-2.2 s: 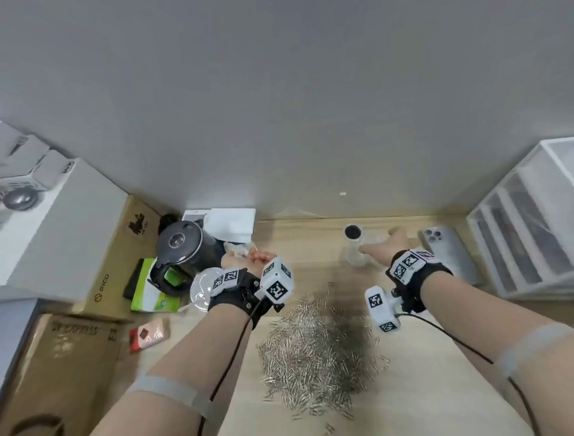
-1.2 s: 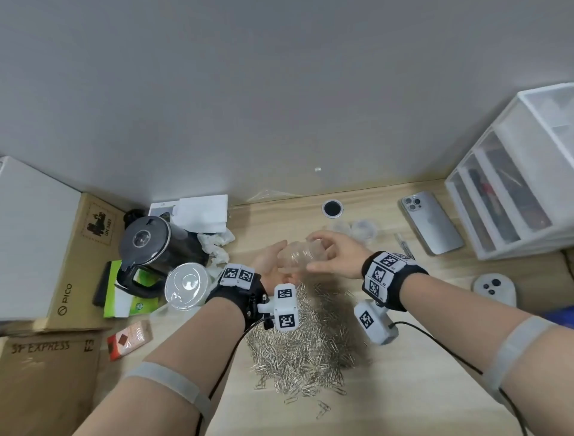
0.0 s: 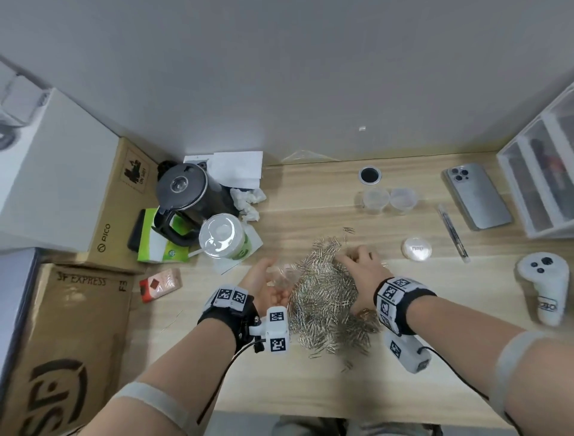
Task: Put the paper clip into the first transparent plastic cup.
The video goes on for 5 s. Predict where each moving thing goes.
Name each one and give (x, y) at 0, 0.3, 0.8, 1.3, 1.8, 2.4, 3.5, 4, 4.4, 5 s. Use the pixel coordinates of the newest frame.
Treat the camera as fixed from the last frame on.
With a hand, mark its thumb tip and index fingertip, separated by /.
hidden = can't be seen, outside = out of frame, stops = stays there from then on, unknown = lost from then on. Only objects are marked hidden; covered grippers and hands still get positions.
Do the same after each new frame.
small clear plastic cup: (283, 276) (284, 287) (298, 281) (305, 272) (313, 270) (311, 281) (287, 292) (306, 286) (303, 281) (308, 282)
pile of silver paper clips: (325, 297) (313, 302) (321, 304) (336, 310) (336, 310) (336, 310) (317, 296) (335, 308) stops
left hand: (277, 264)/(281, 278) (281, 276)/(290, 290) (295, 271)/(313, 286) (293, 266)/(310, 275) (314, 272)/(315, 272) (314, 259)/(324, 272) (286, 258)/(294, 283) (301, 268)/(314, 291) (295, 255)/(311, 280) (305, 262)/(318, 275)
right hand: (347, 317)/(336, 256) (325, 317)/(324, 258) (318, 310)/(314, 282) (330, 289)/(324, 280) (320, 270)/(315, 265) (317, 282)/(308, 283) (323, 330)/(315, 266) (324, 291)/(313, 281) (330, 268)/(322, 263) (312, 284)/(300, 276)

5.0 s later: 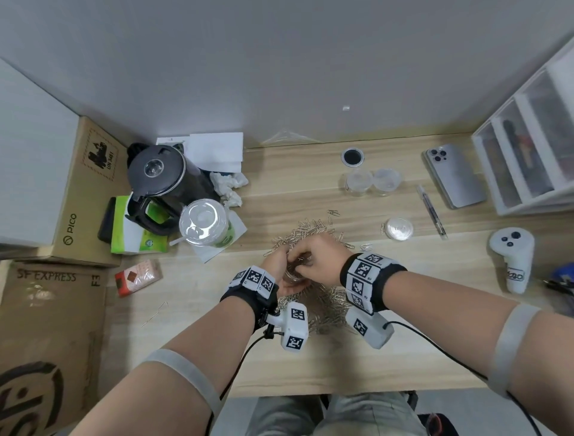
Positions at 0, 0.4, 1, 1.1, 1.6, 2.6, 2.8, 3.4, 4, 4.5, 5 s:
small clear plastic cup: (295, 266) (293, 274) (282, 283) (282, 279) (296, 274) (322, 257) (323, 255) (296, 263) (285, 270) (296, 271) (304, 267)
round clear plastic lid: (398, 228) (398, 228) (398, 228) (398, 228) (398, 228) (395, 225) (386, 227) (396, 231) stops
left hand: (292, 246)/(305, 259) (313, 253)/(299, 260) (293, 264)/(288, 270) (285, 253)/(285, 269) (286, 245)/(304, 264) (337, 252)/(331, 248) (336, 251)/(331, 245) (307, 245)/(301, 248) (289, 244)/(293, 261) (280, 242)/(304, 261) (308, 237)/(313, 250)
right hand: (300, 268)/(287, 261) (325, 263)/(319, 240) (316, 278)/(307, 274) (319, 272)/(312, 275) (301, 271)/(292, 269) (389, 239)/(399, 218) (380, 240)/(390, 220) (320, 300)/(314, 258) (326, 274)/(322, 274) (302, 258)/(296, 256) (322, 257)/(305, 255)

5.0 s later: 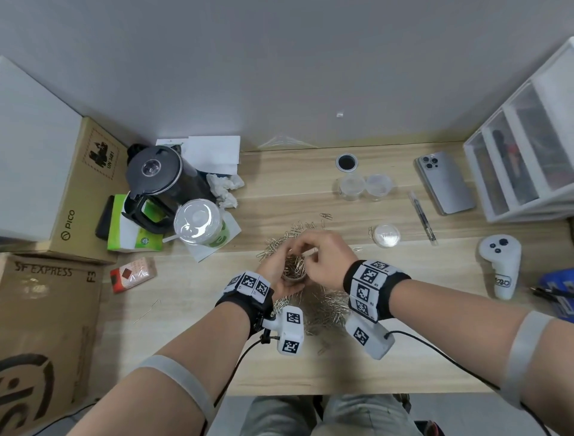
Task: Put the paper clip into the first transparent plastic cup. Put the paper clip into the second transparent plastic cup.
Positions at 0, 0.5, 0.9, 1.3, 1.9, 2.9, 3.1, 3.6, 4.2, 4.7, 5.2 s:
small clear plastic cup: (294, 268) (311, 262) (319, 256) (315, 255) (303, 260) (301, 231) (307, 197) (311, 186) stops
small clear plastic cup: (351, 187) (351, 187) (351, 187) (351, 187) (351, 187) (351, 187) (351, 187) (345, 191) (337, 196) (312, 253) (293, 266)
round clear plastic lid: (387, 236) (383, 231) (366, 226) (319, 250) (303, 258) (300, 229) (306, 195) (310, 183) stops
round clear plastic lid: (351, 184) (351, 184) (351, 184) (351, 184) (351, 184) (351, 184) (351, 184) hidden hidden (317, 248) (359, 248)
left hand: (299, 239)/(305, 251) (327, 247)/(321, 251) (333, 236)/(327, 246) (303, 223)/(326, 240) (296, 254)/(312, 258) (283, 223)/(304, 234) (277, 215)/(295, 234) (273, 209)/(293, 229) (284, 215)/(302, 236) (301, 241)/(321, 256) (284, 249)/(302, 271)
right hand: (311, 258)/(295, 256) (376, 242)/(392, 222) (359, 240)/(362, 215) (316, 268)/(308, 239) (288, 268)/(312, 246) (293, 240)/(311, 223) (297, 204)/(316, 189) (304, 191)/(322, 175) (326, 198)/(347, 195) (309, 264)/(312, 239) (403, 248)/(403, 234)

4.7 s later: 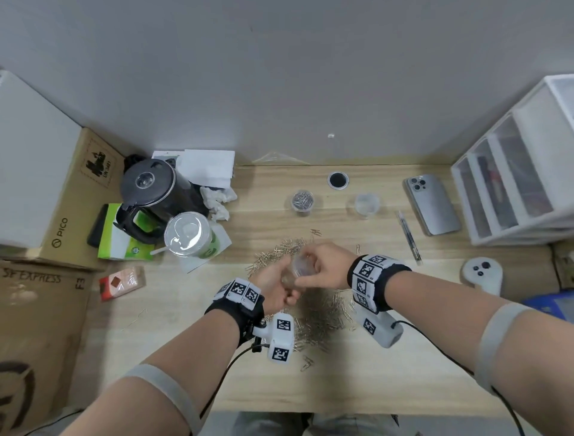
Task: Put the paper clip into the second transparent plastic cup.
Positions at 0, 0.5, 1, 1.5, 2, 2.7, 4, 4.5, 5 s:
small clear plastic cup: (299, 269) (281, 281) (273, 287) (272, 283) (266, 284) (266, 290) (252, 296) (256, 298) (262, 290)
round clear plastic lid: (304, 264) (346, 266) (383, 267) stops
pile of silver paper clips: (316, 308) (316, 308) (316, 308) (316, 308) (316, 308) (316, 308) (316, 308) (283, 296) (279, 307)
left hand: (289, 256)/(307, 272) (272, 264)/(289, 286) (264, 272)/(286, 292) (264, 267)/(282, 287) (260, 266)/(278, 285) (258, 274)/(276, 297) (245, 280)/(263, 304) (250, 283)/(264, 303) (255, 277)/(274, 296)
right hand: (294, 281)/(299, 255) (389, 267)/(389, 253) (346, 284)/(334, 261) (361, 303)/(344, 283) (357, 286)/(351, 280) (343, 319)/(343, 328) (300, 297)/(300, 293) (295, 330)/(292, 279) (268, 343)/(278, 292)

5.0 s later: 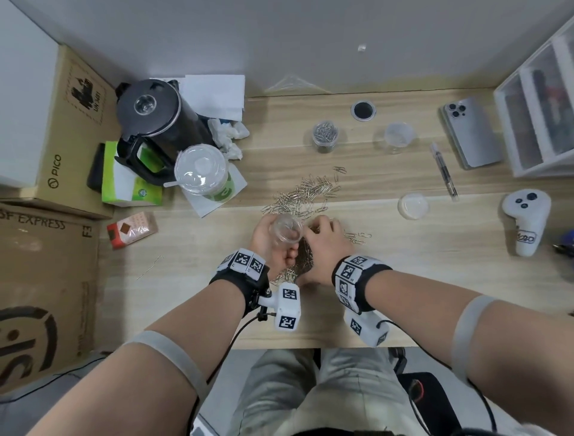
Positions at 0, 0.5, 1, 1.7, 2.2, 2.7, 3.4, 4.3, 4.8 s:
small clear plastic cup: (285, 231) (282, 234) (285, 231) (305, 224) (301, 234) (298, 238) (262, 248) (251, 248) (248, 250)
pile of silver paper clips: (305, 247) (301, 248) (307, 249) (321, 247) (321, 247) (321, 247) (295, 237) (278, 232) (275, 248)
left hand: (278, 217)/(299, 236) (273, 222)/(293, 239) (277, 220)/(298, 237) (298, 212)/(312, 223) (292, 223)/(308, 232) (287, 223)/(307, 234) (277, 236)/(275, 239) (257, 226)/(259, 237) (253, 228)/(257, 243)
right hand: (295, 283)/(302, 233) (294, 277)/(294, 233) (310, 248)/(302, 242) (313, 226)/(309, 221) (304, 238)/(296, 230) (306, 224)/(293, 226) (308, 271)/(299, 226) (294, 256)/(284, 208) (291, 252)/(270, 230)

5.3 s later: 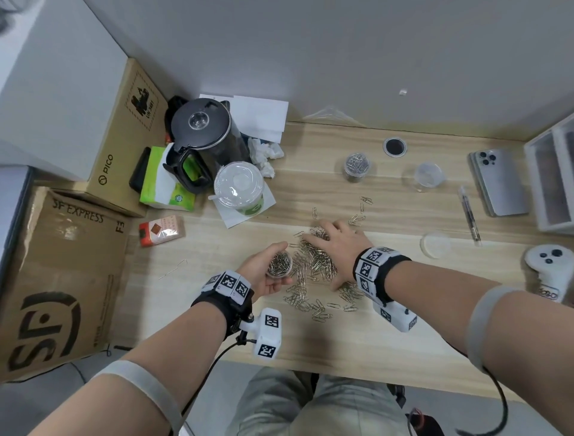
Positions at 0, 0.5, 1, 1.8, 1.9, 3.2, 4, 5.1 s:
small clear plastic cup: (279, 264) (286, 266) (297, 261) (314, 258) (313, 257) (306, 259) (318, 257) (344, 255)
pile of silver paper clips: (317, 267) (324, 272) (360, 284) (360, 284) (360, 284) (360, 284) (360, 284) hidden
left hand: (289, 244)/(286, 256) (282, 241)/(294, 262) (289, 237)/(303, 259) (310, 243)/(326, 253) (313, 238)/(327, 253) (295, 230)/(316, 257) (319, 225)/(327, 253) (350, 225)/(348, 252)
right hand: (334, 295)/(306, 236) (322, 271)/(312, 256) (341, 256)/(332, 253) (320, 259)/(307, 249) (328, 251)/(311, 246) (340, 246)/(333, 246) (335, 250)/(319, 244) (373, 236)/(374, 226)

